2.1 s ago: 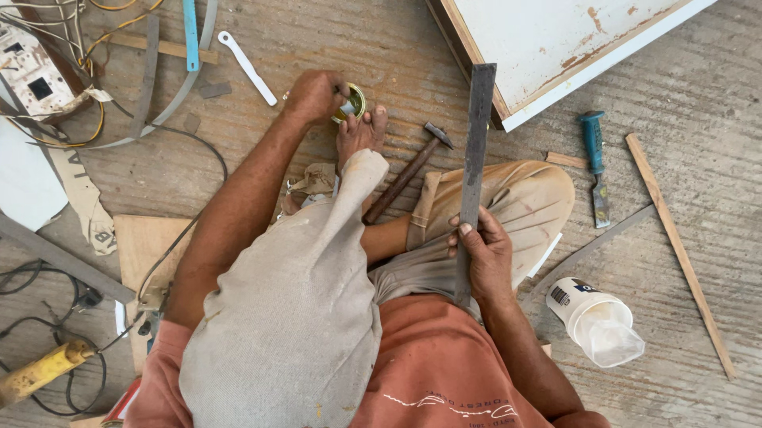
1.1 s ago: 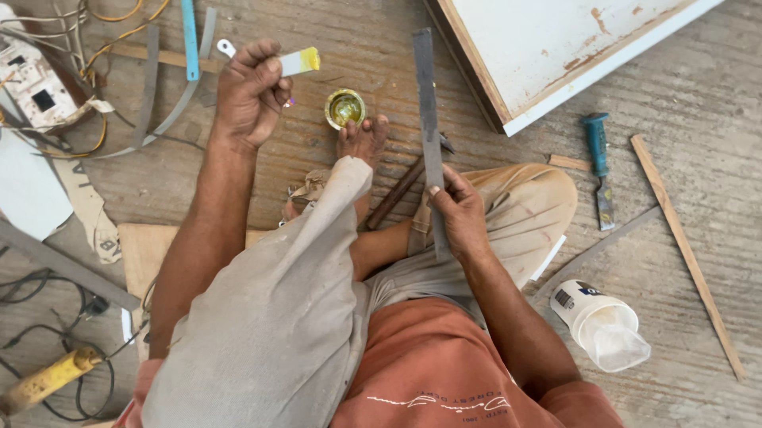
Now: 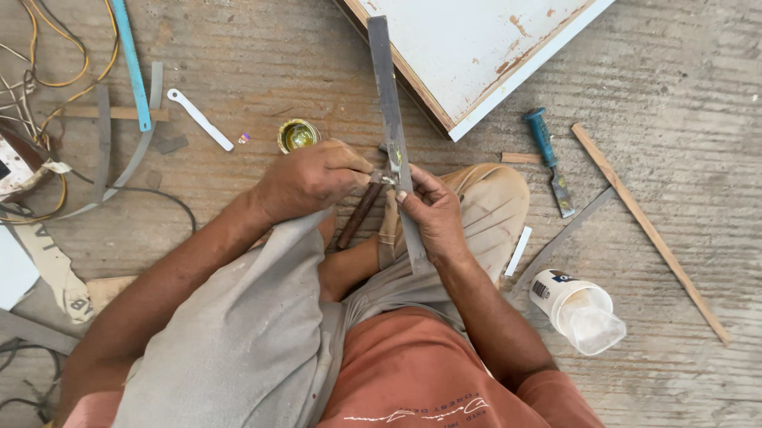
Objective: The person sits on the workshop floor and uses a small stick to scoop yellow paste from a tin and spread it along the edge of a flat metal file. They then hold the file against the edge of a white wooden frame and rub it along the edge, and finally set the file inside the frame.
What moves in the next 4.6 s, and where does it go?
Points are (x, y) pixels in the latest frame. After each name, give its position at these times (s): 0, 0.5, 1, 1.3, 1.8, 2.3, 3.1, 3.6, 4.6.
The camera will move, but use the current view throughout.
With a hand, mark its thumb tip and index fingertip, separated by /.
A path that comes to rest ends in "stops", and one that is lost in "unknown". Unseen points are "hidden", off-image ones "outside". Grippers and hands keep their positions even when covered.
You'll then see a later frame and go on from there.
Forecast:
long flat grey strip (file): (395, 145) (401, 135) (411, 135) (409, 142) (408, 135) (406, 134) (421, 130) (422, 129) (415, 113)
small white stick with yellow tip: (373, 177) (374, 150) (380, 138) (366, 103) (381, 153) (372, 101) (402, 175) (391, 143) (395, 145)
left hand: (358, 185)/(364, 176) (371, 149)/(364, 144) (373, 137)/(363, 139) (361, 108)/(351, 108) (377, 154)/(376, 148) (367, 109)/(364, 98) (398, 169)/(396, 161) (393, 157)/(390, 153) (393, 151)/(390, 143)
right hand: (398, 193)/(400, 165) (404, 198)/(410, 157) (410, 200)/(417, 159) (408, 201)/(414, 161) (408, 198)/(414, 159) (409, 200)/(414, 160) (416, 194)/(426, 158) (418, 194)/(428, 158) (414, 201)/(440, 140)

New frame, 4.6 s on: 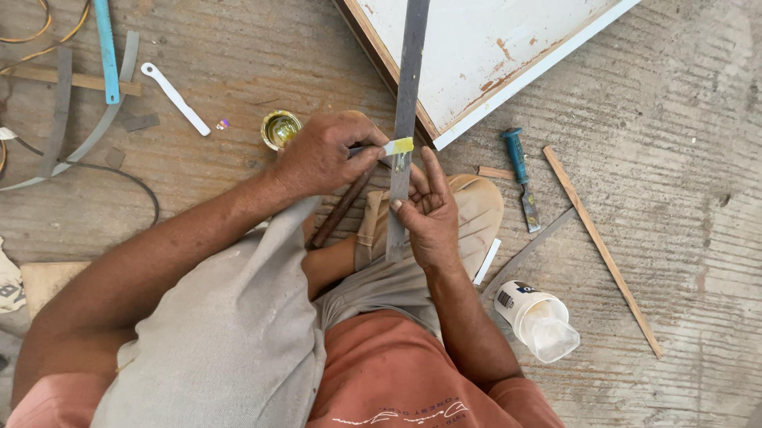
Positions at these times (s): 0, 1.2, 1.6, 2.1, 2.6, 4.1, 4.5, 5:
long flat grey strip (file): (405, 119) (402, 121) (404, 123) (403, 123) (416, 128) (416, 125) (420, 121) (410, 122)
small white stick with yellow tip: (383, 149) (382, 148) (380, 168) (381, 153) (381, 156) (379, 161) (387, 132) (380, 151)
left hand: (380, 154)/(379, 146) (378, 155)/(379, 145) (375, 166)/(372, 159) (377, 160)/(374, 156) (379, 158)/(375, 153) (358, 181)/(369, 171) (385, 137)/(387, 124) (381, 159)/(378, 155)
right hand: (396, 205)/(426, 148) (396, 207)/(429, 153) (396, 207)/(434, 151) (397, 207)/(435, 154) (406, 208)/(443, 157) (407, 201)/(437, 151) stops

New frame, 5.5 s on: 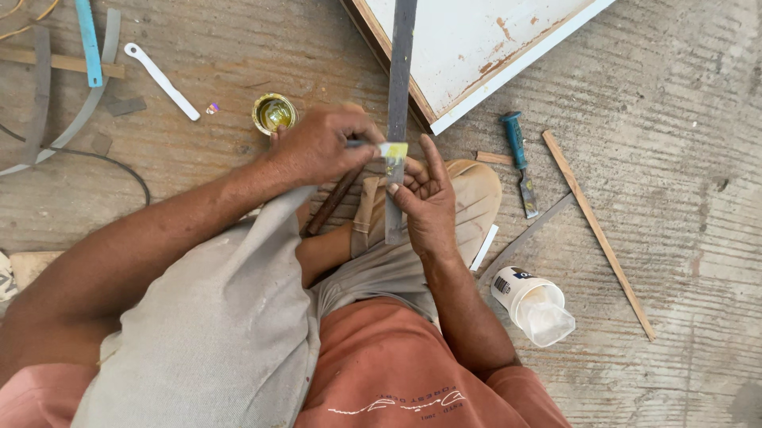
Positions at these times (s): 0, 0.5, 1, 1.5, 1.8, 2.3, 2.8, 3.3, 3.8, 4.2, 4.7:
long flat grey strip (file): (398, 107) (398, 96) (392, 91) (417, 84) (416, 84) (416, 83) (413, 86) (406, 65) (322, 45) (350, 58) (366, 66)
small white stick with yellow tip: (377, 149) (373, 137) (371, 129) (303, 69) (259, 107) (283, 108) (287, 102) (290, 96) (294, 90) (281, 92) (262, 73)
small round tin of yellow paste: (274, 114) (274, 114) (274, 114) (274, 114) (274, 114) (276, 117) (285, 97) stops
left hand: (376, 150)/(374, 142) (369, 139)/(372, 115) (372, 139)/(366, 133) (294, 76)/(290, 62) (253, 104)/(260, 94) (273, 107)/(276, 105) (285, 79)/(293, 75) (283, 82)/(295, 77) (281, 96)/(288, 88) (281, 79)/(278, 72) (245, 64)/(238, 55)
right hand: (391, 186)/(424, 137) (390, 196)/(424, 136) (388, 191)/(425, 133) (397, 187)/(429, 139) (396, 193)/(421, 149) (394, 192)/(418, 149) (393, 190)/(418, 148) (386, 178)/(413, 135) (320, 111)/(340, 71) (348, 136)/(368, 99) (367, 154)/(378, 129)

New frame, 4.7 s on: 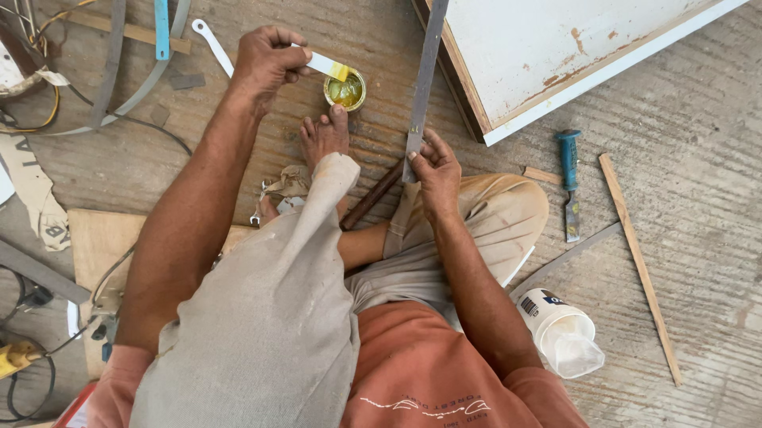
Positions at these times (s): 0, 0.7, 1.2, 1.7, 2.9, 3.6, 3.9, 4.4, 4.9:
long flat grey strip (file): (426, 67) (420, 72) (421, 73) (430, 67) (446, 50) outside outside (504, 62) (499, 77)
small white stick with yellow tip: (321, 63) (323, 71) (376, 86) (404, 124) (405, 120) (411, 73) (402, 75) (398, 112) (400, 124)
left hand: (307, 53)/(301, 42) (323, 52)/(318, 47) (361, 82)/(363, 72) (393, 129)/(393, 124) (393, 122)/(389, 116) (409, 118)/(409, 72) (400, 119)/(400, 67) (393, 152)/(398, 104) (392, 165)/(395, 117)
right hand: (413, 156)/(428, 132) (412, 160)/(423, 138) (421, 164)/(439, 134) (428, 161)/(456, 124) (428, 156)/(467, 117) (426, 117)/(478, 87) (449, 109)/(483, 78) (511, 89)/(490, 50) (506, 93)/(490, 56)

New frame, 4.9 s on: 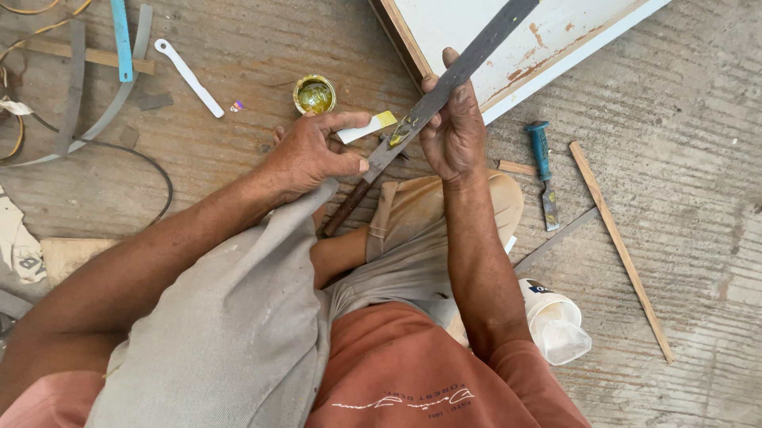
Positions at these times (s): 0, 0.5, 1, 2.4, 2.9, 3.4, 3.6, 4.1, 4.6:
long flat grey strip (file): (458, 74) (473, 89) (444, 104) (470, 99) (476, 101) (462, 113) (461, 115) (460, 125) (454, 120)
small white stick with yellow tip: (367, 127) (378, 140) (389, 144) (359, 201) (280, 88) (283, 92) (286, 80) (340, 113) (394, 174)
left hand: (362, 168)/(362, 120) (365, 145)/(374, 116) (387, 146)/(390, 138) (350, 196)/(359, 193) (280, 83)/(277, 73) (275, 95)/(281, 94) (272, 81)/(275, 84) (322, 108)/(324, 104) (377, 176)/(379, 176)
right hand: (467, 89)/(449, 55) (479, 105)/(461, 65) (455, 118)/(430, 83) (477, 116)/(456, 84) (469, 133)/(451, 106) (459, 138)/(441, 110) (457, 140)/(441, 114) (455, 147)/(440, 117) (454, 140)/(437, 111)

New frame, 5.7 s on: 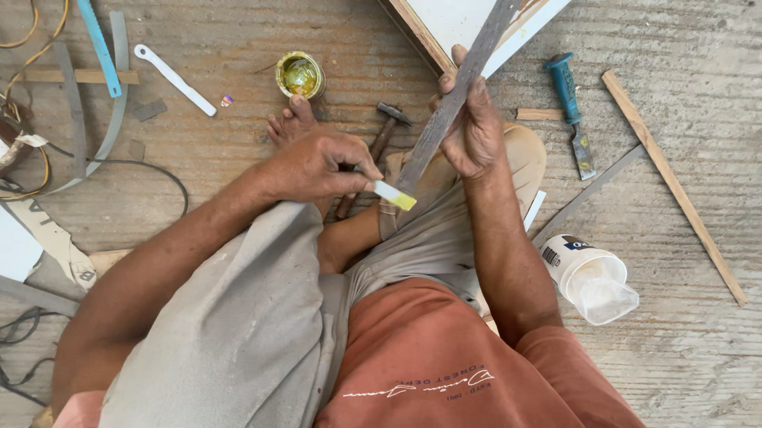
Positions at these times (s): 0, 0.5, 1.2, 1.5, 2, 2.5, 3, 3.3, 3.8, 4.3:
long flat grey strip (file): (468, 75) outside outside outside outside outside outside outside stops
small white stick with yellow tip: (386, 191) (323, 142) (287, 162) (291, 159) (286, 159) (287, 153) (285, 148) (277, 100) (298, 73) (310, 65)
left hand: (368, 190)/(376, 179) (309, 143)/(309, 138) (269, 166)/(269, 157) (273, 161)/(272, 153) (270, 161)/(270, 155) (270, 157)/(271, 151) (270, 152)/(271, 146) (261, 104)/(260, 97) (286, 64)/(283, 60) (314, 94)/(317, 37)
right hand: (480, 84)/(458, 55) outside outside outside outside outside outside outside outside (481, 116)/(485, 96)

